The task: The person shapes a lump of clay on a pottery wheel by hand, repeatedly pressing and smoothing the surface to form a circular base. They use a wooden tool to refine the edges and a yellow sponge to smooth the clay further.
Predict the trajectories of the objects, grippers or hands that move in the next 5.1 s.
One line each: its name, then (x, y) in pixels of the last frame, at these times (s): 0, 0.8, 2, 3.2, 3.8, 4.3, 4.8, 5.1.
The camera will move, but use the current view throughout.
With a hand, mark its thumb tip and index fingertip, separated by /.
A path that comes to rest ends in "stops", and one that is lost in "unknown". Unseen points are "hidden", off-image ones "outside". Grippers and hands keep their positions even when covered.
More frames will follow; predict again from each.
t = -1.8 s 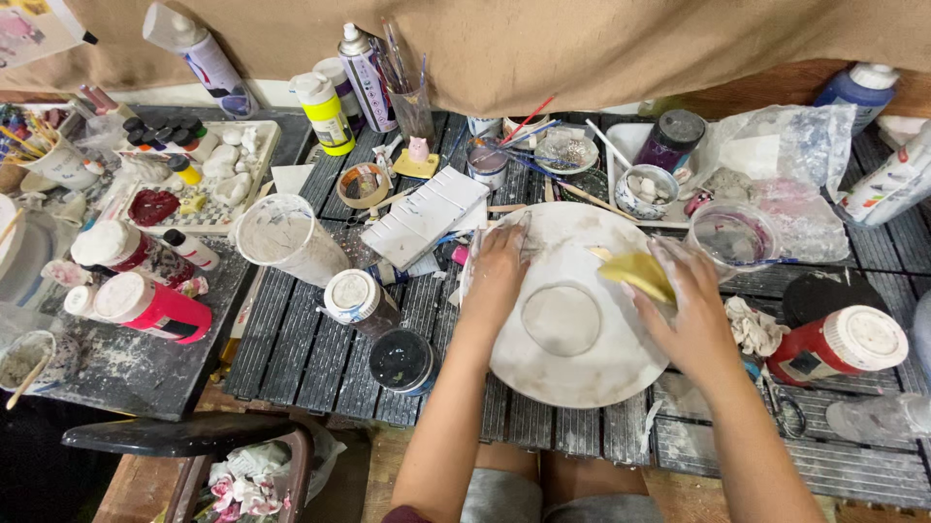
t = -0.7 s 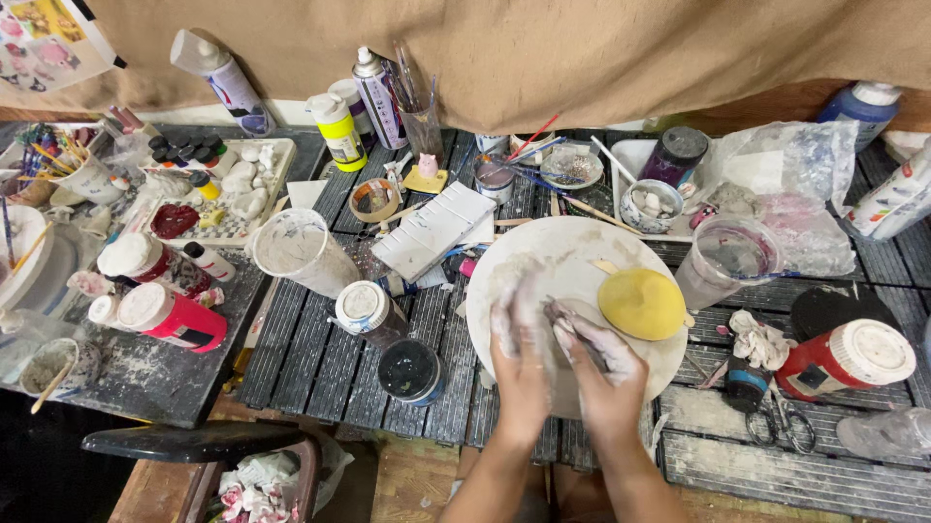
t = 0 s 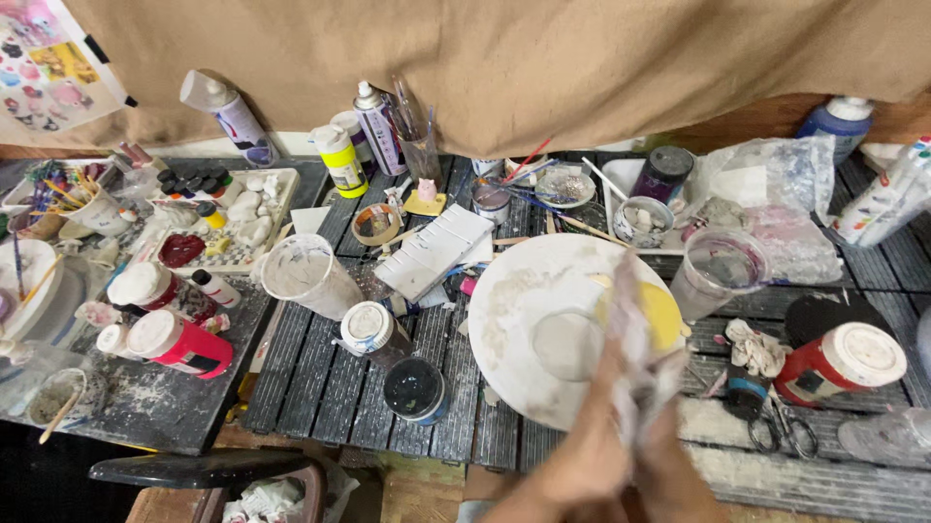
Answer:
left hand: (622, 394)/(601, 326) (649, 404)/(595, 320) (574, 314)/(578, 297) (561, 297)/(551, 255) (518, 269)/(509, 228) (595, 312)/(577, 255) (581, 318)/(550, 270) (546, 293)/(532, 252)
right hand: (678, 364)/(594, 312) (673, 346)/(625, 285) (654, 334)/(607, 313) (585, 325)/(573, 265) (622, 251)/(575, 265) (629, 288)/(591, 238) (585, 348)/(561, 287) (599, 350)/(567, 301)

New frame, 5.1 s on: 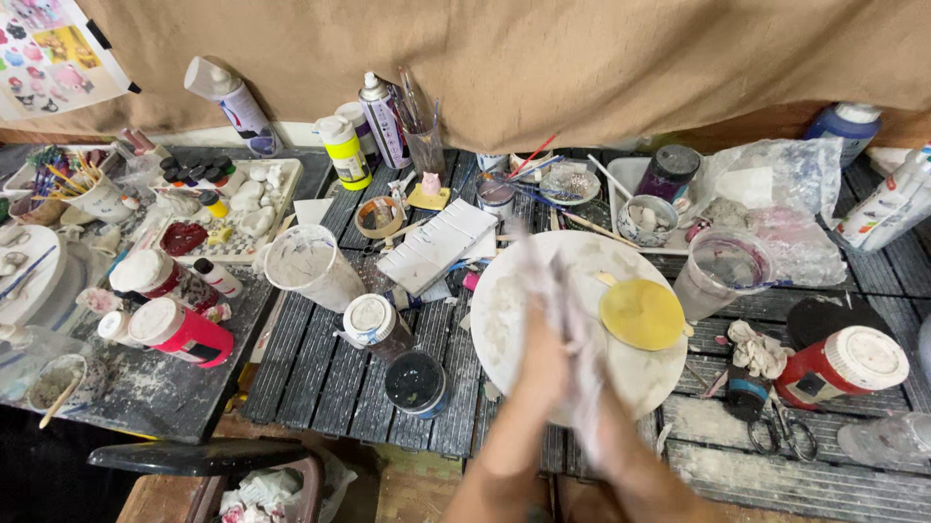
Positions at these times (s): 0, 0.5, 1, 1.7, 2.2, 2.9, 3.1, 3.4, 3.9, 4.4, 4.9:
gray clay coil: hidden hidden hidden hidden hidden hidden hidden hidden (612, 319) (602, 354) (577, 378)
left hand: (550, 291)/(536, 250) (580, 285)/(540, 221) (566, 271)/(531, 220) (632, 304)/(574, 242) (619, 286)/(606, 228) (644, 298)/(610, 231) (580, 256)/(534, 198) (608, 278)/(558, 224) (592, 290)/(593, 239) (555, 384)/(568, 359) (531, 390)/(533, 370)
right hand: (603, 348)/(571, 299) (608, 332)/(582, 268) (618, 340)/(593, 270) (650, 275)/(591, 246) (646, 291)/(600, 244) (650, 262)/(602, 220) (605, 321)/(582, 252) (650, 262)/(601, 222) (636, 282)/(627, 235) (639, 330)/(624, 292) (632, 385)/(619, 367)

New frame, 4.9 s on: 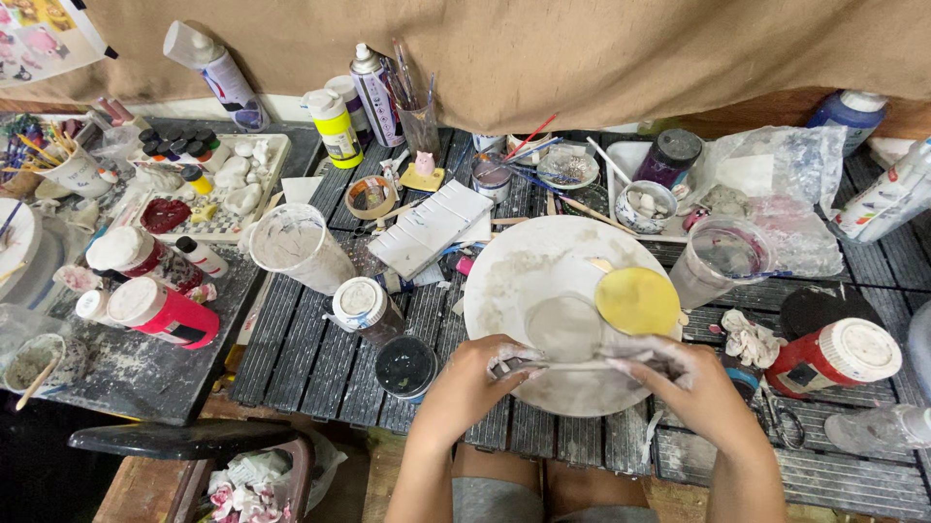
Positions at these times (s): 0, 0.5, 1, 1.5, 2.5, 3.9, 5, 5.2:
gray clay coil: (576, 366) (575, 384) (574, 380) (582, 375) (602, 381) (603, 405) (592, 388) (597, 408)
left hand: (530, 378)/(532, 358) (523, 383)/(530, 361) (539, 397)/(541, 379) (576, 447)/(558, 379) (612, 458)/(588, 378) (587, 392)/(582, 344) (571, 363)/(569, 324) (558, 359)/(561, 316)
right hand: (631, 373)/(618, 355) (627, 402)/(624, 378) (614, 405)/(612, 359) (585, 434)/(601, 380) (604, 443)/(616, 377) (619, 438)/(633, 368) (597, 397)/(617, 344) (607, 443)/(631, 362)

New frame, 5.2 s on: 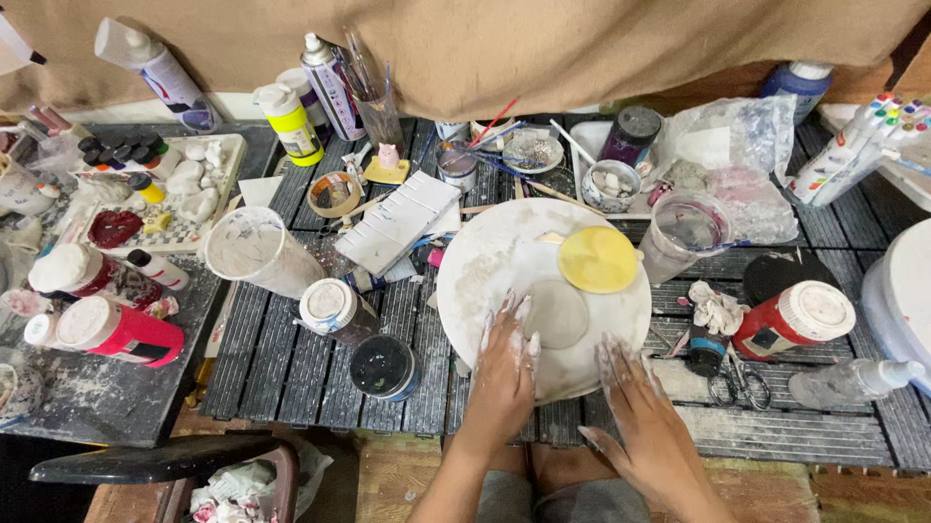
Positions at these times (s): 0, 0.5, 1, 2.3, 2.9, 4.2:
gray clay coil: (567, 385) (565, 378) (568, 380) (584, 360) (595, 347) (593, 360)
left hand: (526, 340)/(527, 298) (534, 343)/(530, 301) (542, 354)/(535, 301) (558, 379)/(561, 351) (612, 412)/(594, 357) (628, 440)/(580, 359)
right hand: (579, 418)/(598, 337) (581, 409)/(595, 339) (578, 409)/(591, 341) (636, 359)/(629, 340) (609, 410)/(601, 358) (602, 408)/(611, 353)

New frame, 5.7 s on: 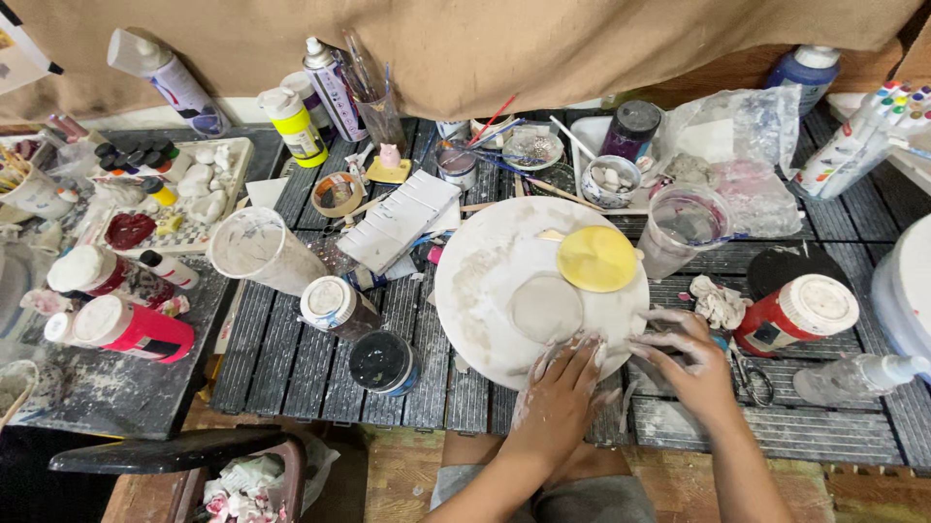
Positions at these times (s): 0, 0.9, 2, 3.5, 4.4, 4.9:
round yellow sponge: (596, 259) (590, 262) (566, 288) stops
gray clay coil: (594, 356) (583, 361) (564, 369) (550, 374) hidden hidden
left hand: (607, 395)/(599, 347) (580, 392)/(587, 355) (570, 429)/(557, 372) (546, 421)/(535, 367) (541, 398)/(535, 353) (534, 376)/(527, 335)
right hand: (643, 354)/(638, 339) (591, 283)/(589, 269) (573, 414)/(576, 363) (545, 411)/(563, 348) (535, 411)/(549, 353) (536, 390)/(545, 345)

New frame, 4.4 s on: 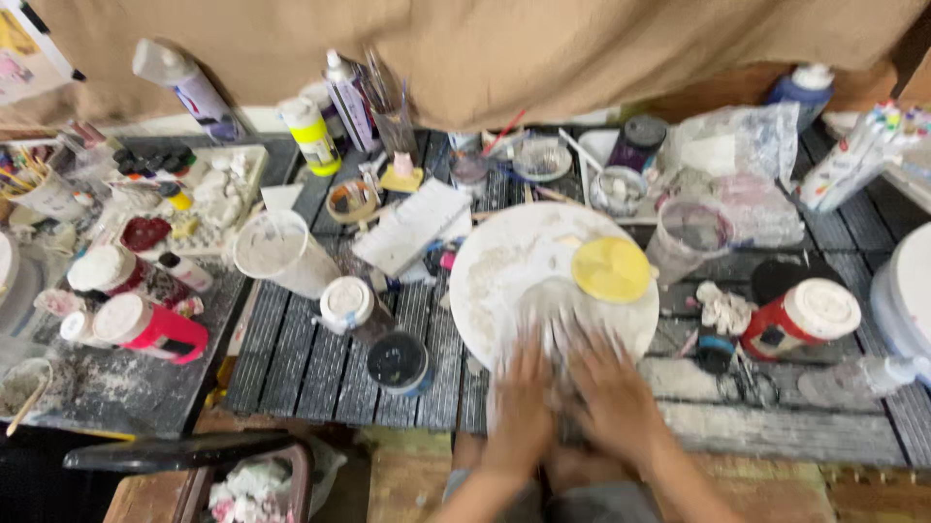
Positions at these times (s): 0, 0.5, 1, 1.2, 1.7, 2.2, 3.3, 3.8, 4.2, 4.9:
gray clay coil: hidden hidden hidden hidden (576, 335) (592, 328) (576, 332) (563, 348) (564, 342) (564, 332)
left hand: (554, 384)/(549, 340) (548, 362)/(541, 322) (549, 354)/(544, 313) (556, 379)/(540, 347) (586, 378)/(568, 323) (597, 393)/(577, 336) (569, 364)/(561, 318) (565, 382)/(555, 340) (563, 389)/(553, 345) (563, 361)/(555, 319)
right hand: (550, 395)/(563, 340) (549, 376)/(559, 333) (536, 375)/(555, 316) (558, 412)/(571, 345) (584, 378)/(588, 329) (596, 378)/(608, 321) (585, 376)/(592, 332) (557, 402)/(577, 353) (563, 402)/(579, 345) (553, 377)/(575, 334)

